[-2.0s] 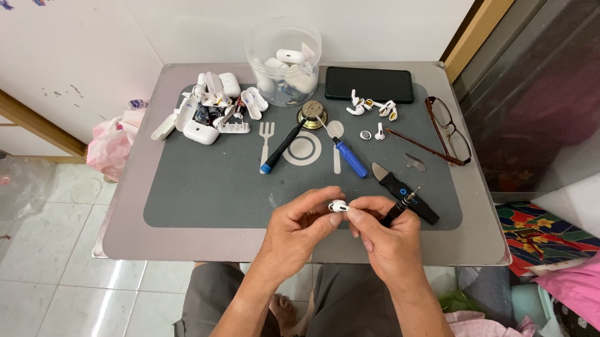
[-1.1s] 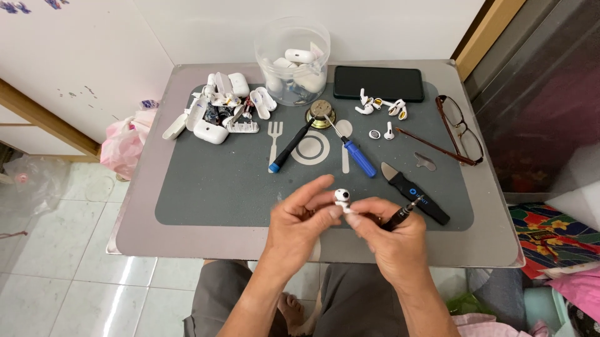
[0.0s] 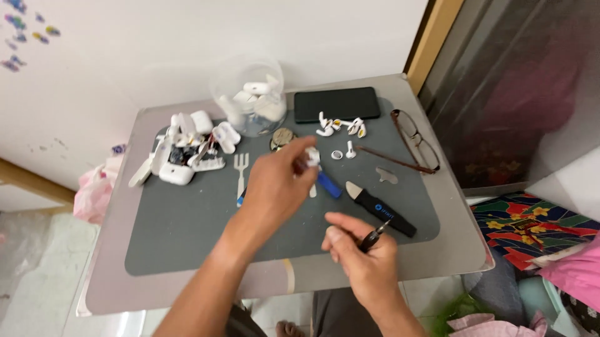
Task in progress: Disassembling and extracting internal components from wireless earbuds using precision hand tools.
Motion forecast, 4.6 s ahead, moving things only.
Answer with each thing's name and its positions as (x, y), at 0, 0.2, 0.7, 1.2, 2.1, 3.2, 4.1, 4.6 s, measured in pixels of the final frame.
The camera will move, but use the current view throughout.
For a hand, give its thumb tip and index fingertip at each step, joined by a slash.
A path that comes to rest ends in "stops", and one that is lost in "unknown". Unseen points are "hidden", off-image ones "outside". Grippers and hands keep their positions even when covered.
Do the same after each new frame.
black precision screwdriver: (373, 237) (367, 240) (361, 246) (375, 231) (338, 246) (350, 238) (350, 238) (342, 257)
opened white earbud: (312, 157) (334, 153) stops
opened white earbud: (325, 131) (325, 131) (328, 126) (325, 122) (301, 233) (309, 224) (311, 225) (309, 232)
left hand: (311, 168)/(316, 143) (321, 151)/(331, 127) (323, 128)/(321, 133) (320, 127)/(315, 132) (289, 226)/(303, 225) (299, 238)/(300, 212) (291, 230)/(300, 212) (294, 234)/(302, 216)
right hand: (334, 232)/(326, 218) (331, 236)/(323, 221) (330, 237)/(318, 226) (338, 224)/(338, 200) (310, 238)/(308, 230) (323, 229)/(317, 227) (321, 229)/(317, 228) (308, 245)/(307, 239)

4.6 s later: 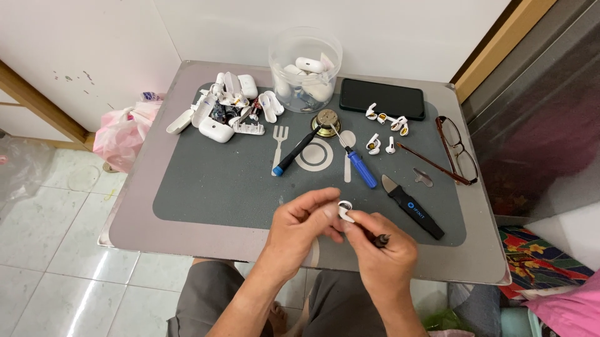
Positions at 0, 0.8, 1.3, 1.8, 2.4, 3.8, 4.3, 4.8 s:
black precision screwdriver: (377, 240) (403, 230) (401, 235) (395, 235) (397, 235) (411, 221) stops
opened white earbud: (345, 211) (325, 209) (329, 146) (362, 133) stops
opened white earbud: (371, 111) (371, 111) (371, 111) (371, 111) (381, 99) (359, 202) (354, 200) (342, 194)
left hand: (334, 208)/(342, 193) (324, 205)/(334, 192) (325, 145)/(340, 136) (367, 93)/(373, 100) (377, 93)/(376, 99) (355, 205)/(360, 201) (348, 195)/(347, 204) (333, 183)/(337, 199)
right hand: (343, 223)/(345, 216) (371, 214)/(362, 203) (376, 217)/(360, 209) (373, 216)/(361, 206) (375, 215)/(362, 206) (369, 215)/(371, 196) (375, 213)/(369, 194) (382, 210)/(372, 193)

